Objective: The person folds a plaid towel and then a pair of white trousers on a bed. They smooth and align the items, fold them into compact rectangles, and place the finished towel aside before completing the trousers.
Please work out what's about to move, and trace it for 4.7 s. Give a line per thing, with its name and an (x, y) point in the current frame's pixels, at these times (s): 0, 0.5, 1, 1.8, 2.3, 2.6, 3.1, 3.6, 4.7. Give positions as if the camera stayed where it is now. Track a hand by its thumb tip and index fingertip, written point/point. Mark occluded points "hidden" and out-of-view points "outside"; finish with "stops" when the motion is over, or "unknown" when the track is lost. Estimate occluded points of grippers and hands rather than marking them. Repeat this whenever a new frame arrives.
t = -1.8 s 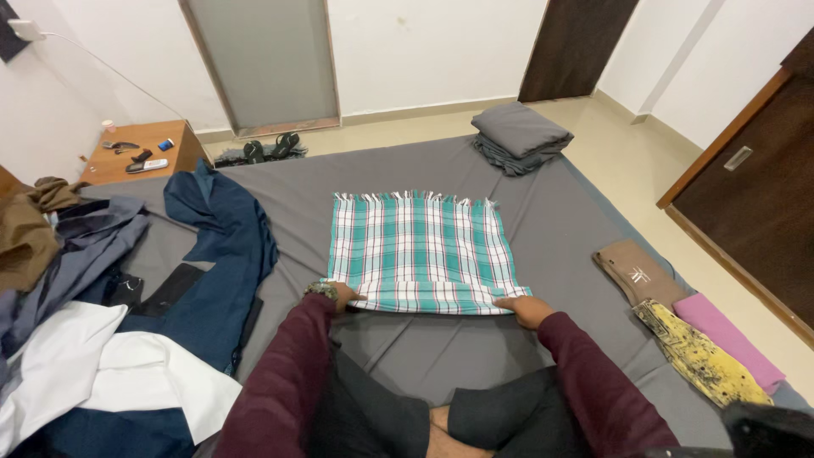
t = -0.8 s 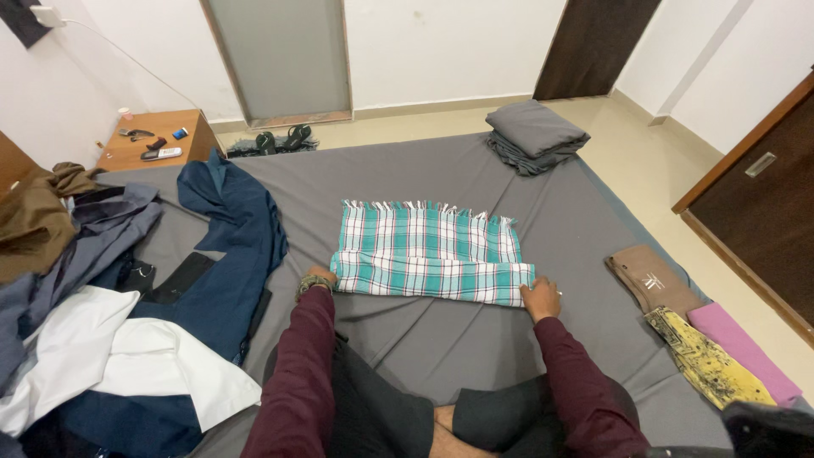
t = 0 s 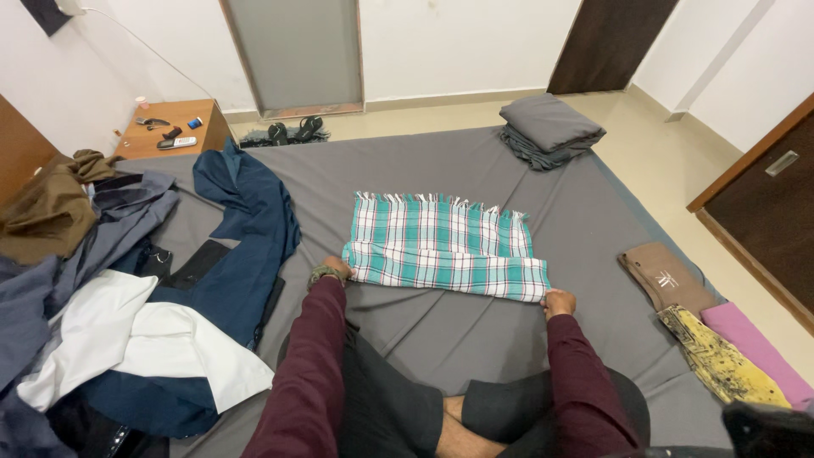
teal and white plaid towel: (444, 249) (441, 251) (437, 247) (441, 249) (442, 250) (438, 280) (446, 266) (442, 276) (441, 277)
left hand: (360, 270)/(349, 268) (337, 277)/(327, 274) (421, 293)/(418, 265) (380, 279)/(403, 257) (347, 275)/(355, 268) (339, 297)/(333, 289) (356, 254)/(341, 254) (341, 281)/(328, 279) (370, 253)/(369, 250)
right hand: (549, 288)/(543, 281) (552, 292)/(553, 292) (438, 299)/(440, 270) (540, 303)/(513, 279) (549, 296)/(528, 288) (547, 314)/(537, 315) (548, 268)/(557, 272) (541, 292)/(548, 294) (523, 269)/(527, 263)

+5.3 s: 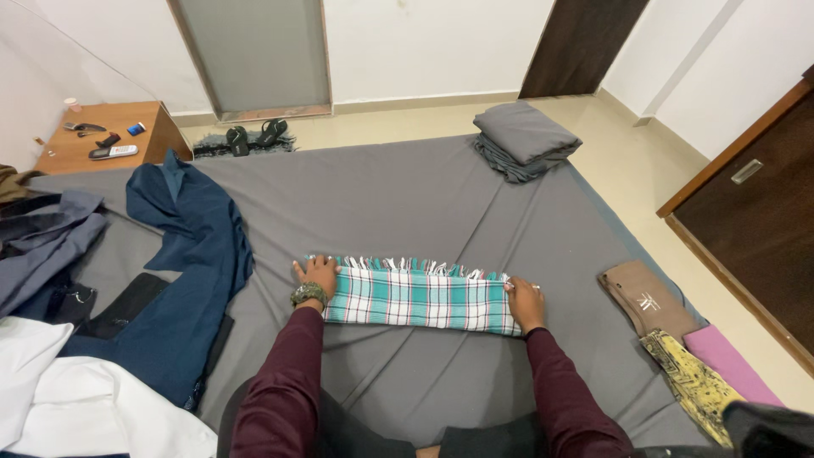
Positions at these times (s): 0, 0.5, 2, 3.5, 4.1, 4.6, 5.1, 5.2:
left hand: (338, 267)/(336, 264) (420, 304)/(420, 281) (329, 308)/(337, 312) (408, 320)/(411, 305) (408, 326)/(413, 313) (413, 311)/(412, 304) (297, 305)/(285, 312) (309, 286)/(279, 290)
right hand: (505, 282)/(509, 279) (424, 317)/(425, 293) (512, 311)/(511, 316) (448, 322)/(447, 297) (449, 324)/(440, 300) (448, 323)/(439, 299) (537, 316)/(559, 317) (528, 307)/(558, 306)

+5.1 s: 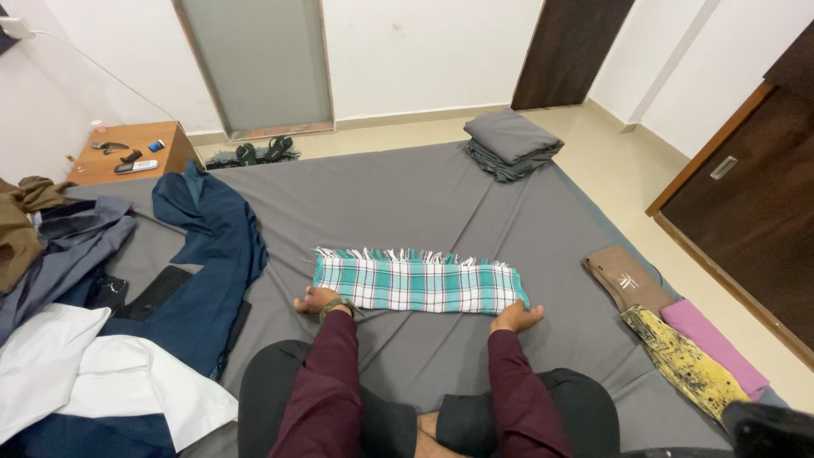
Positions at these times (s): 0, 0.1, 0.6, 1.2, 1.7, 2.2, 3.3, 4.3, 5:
teal and white plaid towel: (420, 284) (419, 283) (417, 285) (423, 282) (415, 284) (418, 280) (388, 276) stops
left hand: (305, 290)/(294, 298) (317, 271)/(289, 275) (390, 284)/(379, 265) (341, 255)/(333, 242) (358, 240)/(347, 224) (493, 321)/(486, 285) (454, 276)/(454, 255) (452, 274)/(463, 258) (376, 276)/(380, 275)
right hand: (527, 294)/(546, 295) (517, 285)/(545, 284) (413, 291)/(418, 270) (512, 277)/(524, 263) (524, 276)/(544, 272) (516, 295)/(516, 300) (433, 307)/(436, 282) (439, 304)/(448, 281) (426, 303)/(434, 280)

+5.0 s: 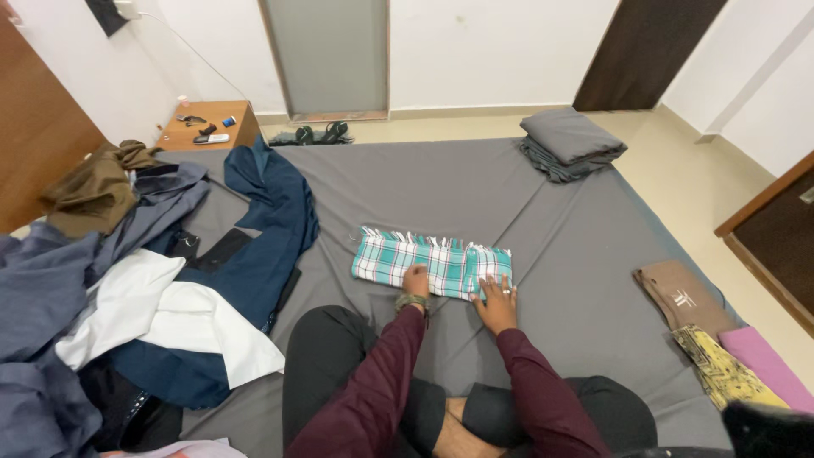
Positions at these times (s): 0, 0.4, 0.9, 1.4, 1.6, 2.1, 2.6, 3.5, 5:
teal and white plaid towel: (432, 266) (432, 267) (438, 261) (447, 263) (455, 267) (461, 272) stops
left hand: (422, 260)/(426, 261) (371, 271)/(371, 274) (366, 254)/(364, 257) (380, 244)/(376, 248) (406, 245)/(397, 237) (446, 278)/(449, 259) (449, 282)/(452, 262) (445, 306)/(428, 274) (482, 267)/(467, 238)
right hand: (469, 294)/(479, 273) (465, 299)/(477, 273) (407, 224)/(405, 212) (418, 221)/(405, 219) (439, 242)/(436, 234) (465, 283)/(467, 269) (461, 281)/(464, 269) (409, 251)/(414, 233) (501, 286)/(521, 283)

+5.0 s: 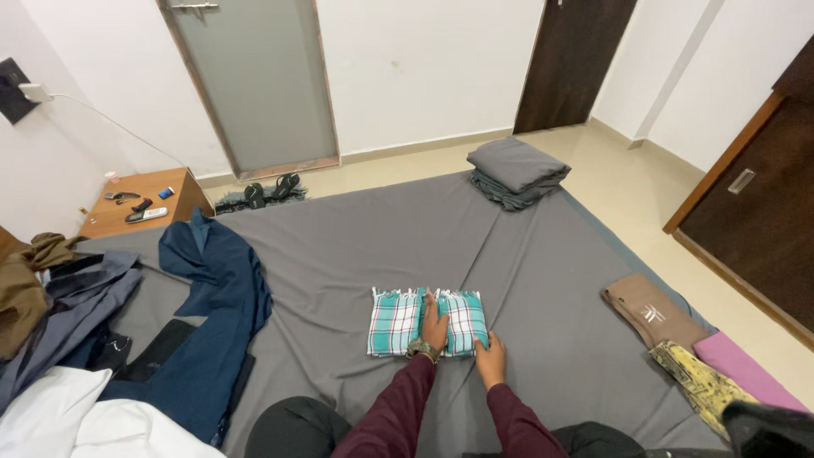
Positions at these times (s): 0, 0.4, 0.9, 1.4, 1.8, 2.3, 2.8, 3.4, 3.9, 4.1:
teal and white plaid towel: (427, 322) (428, 323) (408, 312) (397, 304) (396, 309) (388, 316) (386, 305) (392, 309) (395, 309) (405, 315)
left hand: (449, 312)/(429, 284) (455, 306)/(435, 283) (439, 284)/(436, 297) (391, 296)/(382, 299) (384, 299)/(376, 304) (383, 320)/(376, 300) (382, 314)/(368, 305) (387, 309)/(377, 313) (396, 303)/(387, 311) (405, 296)/(405, 302)
right hand: (472, 329)/(491, 321) (473, 328)/(482, 328) (431, 323)/(439, 297) (404, 336)/(404, 309) (398, 344)/(389, 319) (389, 316)/(399, 292) (387, 314)/(400, 289) (394, 325)/(403, 299) (397, 321)/(406, 297) (418, 316)/(429, 299)

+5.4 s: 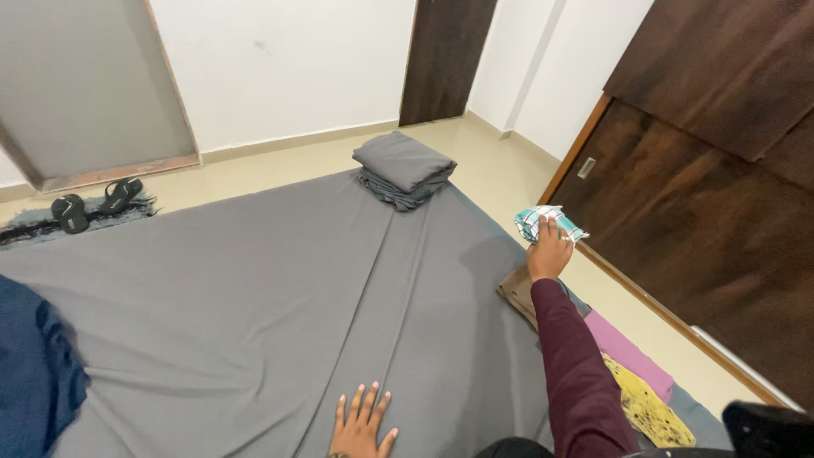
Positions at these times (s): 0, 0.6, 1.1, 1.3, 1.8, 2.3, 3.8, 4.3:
teal and white plaid towel: (549, 225) (511, 249) (474, 261) stops
white trousers: outside outside outside outside outside outside (167, 356) (285, 388)
left hand: (392, 433)/(383, 395) (394, 432)/(386, 392) (356, 412)/(346, 384) (277, 372)/(258, 358) outside outside (116, 300)/(143, 284) (165, 400)/(149, 424)
right hand: (537, 244)/(542, 217) (475, 276)/(485, 251) (351, 319)/(364, 297) (286, 341)/(305, 318) outside outside (418, 266)/(406, 265) (373, 378)/(378, 372)

